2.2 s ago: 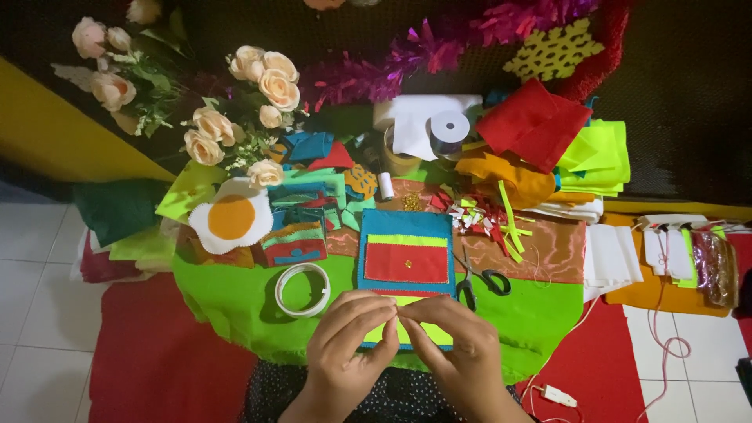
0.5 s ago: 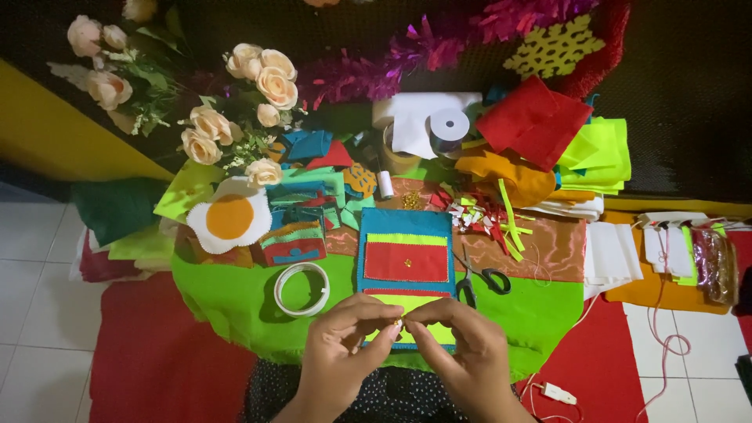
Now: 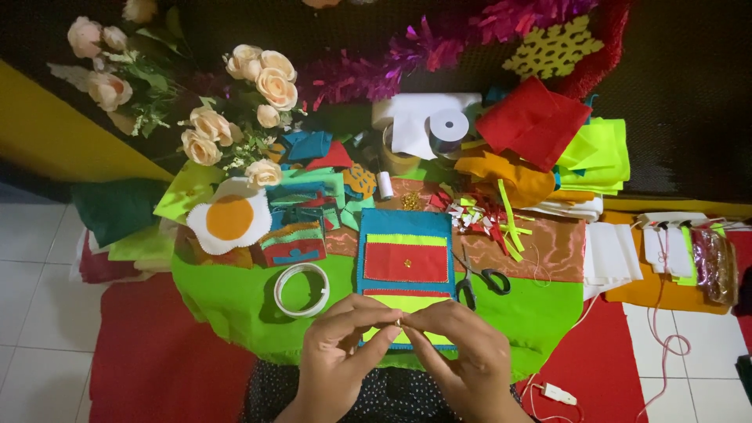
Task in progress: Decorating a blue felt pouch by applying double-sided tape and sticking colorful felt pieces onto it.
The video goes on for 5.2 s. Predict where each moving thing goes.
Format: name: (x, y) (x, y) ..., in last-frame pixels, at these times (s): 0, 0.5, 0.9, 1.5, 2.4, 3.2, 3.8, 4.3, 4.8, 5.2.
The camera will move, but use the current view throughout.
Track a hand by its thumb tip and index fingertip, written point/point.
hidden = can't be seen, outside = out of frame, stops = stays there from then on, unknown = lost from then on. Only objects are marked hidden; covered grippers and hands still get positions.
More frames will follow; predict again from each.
small gold flower embellishment: (398, 322) (399, 326) (400, 328) (400, 329) (399, 327) (398, 327) (382, 299) (383, 306) (393, 314) (413, 324)
left hand: (395, 334)/(401, 320) (395, 335)/(401, 319) (396, 336)/(403, 325) (393, 337)/(400, 324) (393, 336)/(400, 323) (392, 336)/(400, 322) (379, 310)/(381, 297) (383, 320)/(383, 299) (395, 322)/(399, 308) (413, 328)/(415, 321)
right hand: (407, 339)/(406, 323) (406, 339)/(407, 327) (406, 342)/(409, 328) (406, 341)/(409, 329) (406, 334)/(408, 325) (407, 335)/(409, 324) (460, 265)/(454, 259) (485, 244)/(481, 232) (446, 306)/(443, 295) (439, 323)/(440, 315)

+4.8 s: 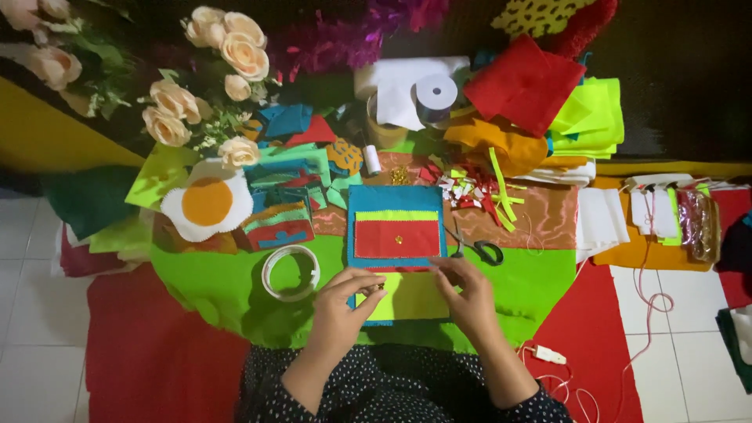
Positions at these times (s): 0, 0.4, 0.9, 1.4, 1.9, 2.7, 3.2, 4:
small gold flower embellishment: (381, 287) (402, 294) stops
left hand: (383, 295)/(387, 280) (402, 298)/(404, 291) (400, 296)/(402, 290) stops
right hand: (435, 274)/(432, 264) (428, 291)/(429, 284) (430, 289)/(425, 282) (430, 288)/(424, 281) (430, 285)/(425, 279) (411, 299)/(420, 286) stops

